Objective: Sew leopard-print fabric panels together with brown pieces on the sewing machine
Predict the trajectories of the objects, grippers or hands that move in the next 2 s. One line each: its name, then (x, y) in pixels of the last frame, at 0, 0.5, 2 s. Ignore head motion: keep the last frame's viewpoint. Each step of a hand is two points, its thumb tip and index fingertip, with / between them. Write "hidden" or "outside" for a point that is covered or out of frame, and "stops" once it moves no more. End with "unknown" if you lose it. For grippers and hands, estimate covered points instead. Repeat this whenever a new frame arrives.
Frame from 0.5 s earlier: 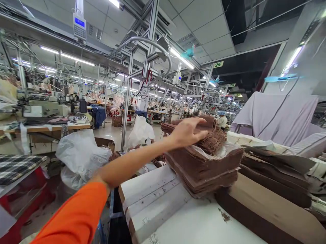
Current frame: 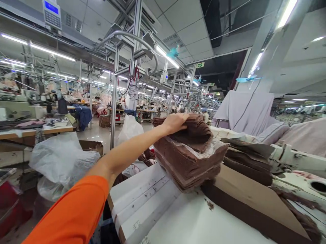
left hand: (189, 130)/(189, 123) (196, 135)/(194, 133) (201, 132)/(197, 128)

